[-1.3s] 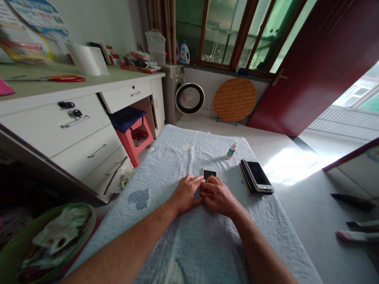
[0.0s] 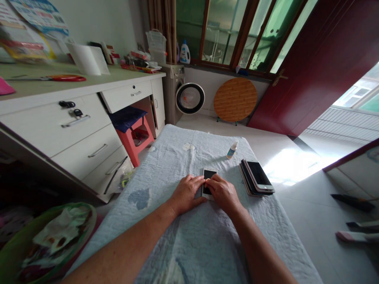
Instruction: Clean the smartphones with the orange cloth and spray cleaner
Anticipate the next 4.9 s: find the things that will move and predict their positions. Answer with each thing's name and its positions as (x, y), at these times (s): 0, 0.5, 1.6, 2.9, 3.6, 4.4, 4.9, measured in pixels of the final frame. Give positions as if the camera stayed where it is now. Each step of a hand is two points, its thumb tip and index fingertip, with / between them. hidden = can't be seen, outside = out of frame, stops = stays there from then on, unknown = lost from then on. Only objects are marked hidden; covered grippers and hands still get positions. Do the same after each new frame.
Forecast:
orange cloth: (206, 185) (211, 175) (214, 198) (217, 194) (214, 170) (213, 168) (205, 168)
right hand: (208, 185)/(206, 188) (213, 176)/(209, 179) (217, 198)/(212, 202) (220, 194)/(215, 196) (215, 171)/(213, 173) (216, 168)/(213, 171) (207, 168)/(205, 170)

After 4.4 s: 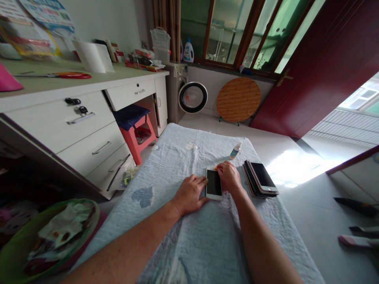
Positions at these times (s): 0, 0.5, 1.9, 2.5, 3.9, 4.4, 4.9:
orange cloth: (216, 168) (208, 168) (216, 175) (209, 190) (223, 200) (225, 188) (226, 189)
right hand: (219, 168)/(216, 171) (210, 168)/(207, 170) (219, 176)/(215, 177) (213, 191)/(209, 193) (226, 201)/(224, 202) (224, 186)/(226, 190) (224, 180)/(223, 185)

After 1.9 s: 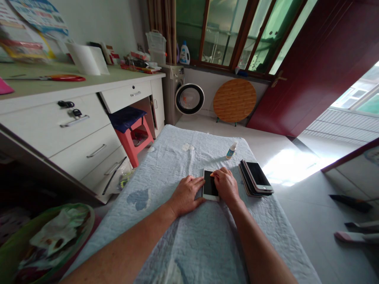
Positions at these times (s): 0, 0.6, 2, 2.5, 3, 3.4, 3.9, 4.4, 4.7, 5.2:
orange cloth: (213, 175) (205, 191) (219, 200) (221, 189) (222, 189) (222, 179) (223, 182) (226, 198) (228, 205) (221, 198)
right hand: (216, 176)/(212, 177) (210, 191)/(206, 193) (222, 201)/(220, 202) (221, 186)/(222, 190) (220, 181)/(219, 185) (221, 172)/(220, 174) (221, 174)/(220, 176) (223, 190)/(221, 193) (224, 195)/(223, 198) (221, 196)/(217, 195)

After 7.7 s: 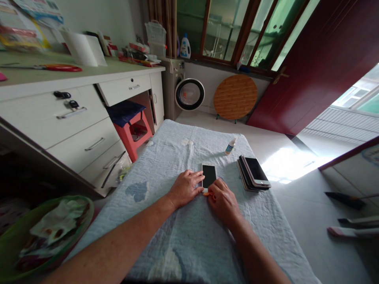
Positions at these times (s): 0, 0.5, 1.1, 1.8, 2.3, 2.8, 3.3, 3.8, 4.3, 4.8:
orange cloth: (207, 194) (206, 195) (220, 194) (203, 176) (202, 177) (201, 167) (200, 178) (201, 175) (201, 172) (207, 160)
left hand: (204, 189)/(206, 178) (206, 191)/(206, 178) (204, 193)/(206, 178) (206, 191)/(200, 163) (204, 190)/(200, 164) (205, 192)/(199, 164) (204, 189)/(198, 164) (209, 197)/(205, 191) (205, 191)/(205, 193) (207, 191)/(206, 192)
right hand: (213, 194)/(209, 197) (209, 193)/(207, 196) (223, 195)/(221, 195) (206, 176)/(201, 178) (204, 187)/(198, 191) (200, 174)/(199, 176) (200, 190)/(199, 192) (202, 181)/(199, 185) (206, 167)/(200, 173) (207, 158)/(202, 160)

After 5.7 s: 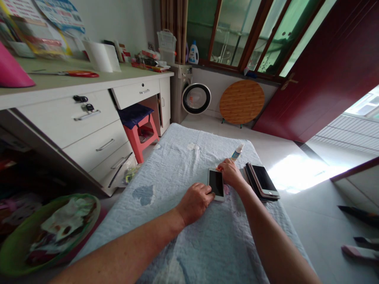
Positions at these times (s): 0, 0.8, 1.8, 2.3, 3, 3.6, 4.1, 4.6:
white smartphone: (216, 184) (216, 184) (216, 184) (216, 184) (217, 185) (215, 183) (205, 177) (207, 184)
orange cloth: (220, 168) (223, 172) (229, 193) (231, 194) (229, 196) (231, 192) (223, 196) (223, 192)
left hand: (213, 199)/(213, 200) (214, 199)/(212, 200) (213, 198)/(212, 190) (216, 203)/(211, 192) (216, 205)/(211, 187) (216, 205)/(211, 189) (208, 188)/(202, 172) (201, 190)/(204, 174)
right hand: (221, 169)/(217, 171) (226, 172)/(221, 172) (225, 186)/(224, 190) (228, 185)/(227, 189) (226, 187)/(223, 184) (228, 180)/(225, 179) (220, 184)/(217, 183) (221, 179)/(222, 179)

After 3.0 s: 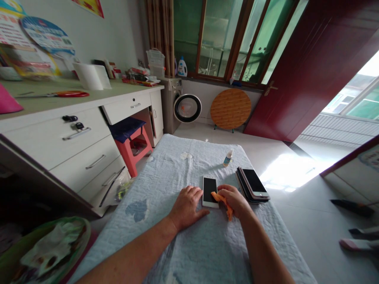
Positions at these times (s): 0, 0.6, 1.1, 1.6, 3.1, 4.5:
white smartphone: (210, 192) (208, 190) (198, 185) (201, 192) stops
orange cloth: (223, 202) (224, 198) (216, 203) (216, 198) (198, 189) (196, 194)
left hand: (211, 213)/(205, 194) (210, 212)/(205, 197) (201, 196)/(195, 181) (195, 199)/(197, 182) (202, 215)/(197, 188) (196, 215)/(196, 187)
right hand: (219, 193)/(217, 190) (220, 186)/(218, 185) (212, 191)/(210, 190) (213, 186)/(214, 185) (198, 193)/(197, 192) (198, 193)/(195, 197)

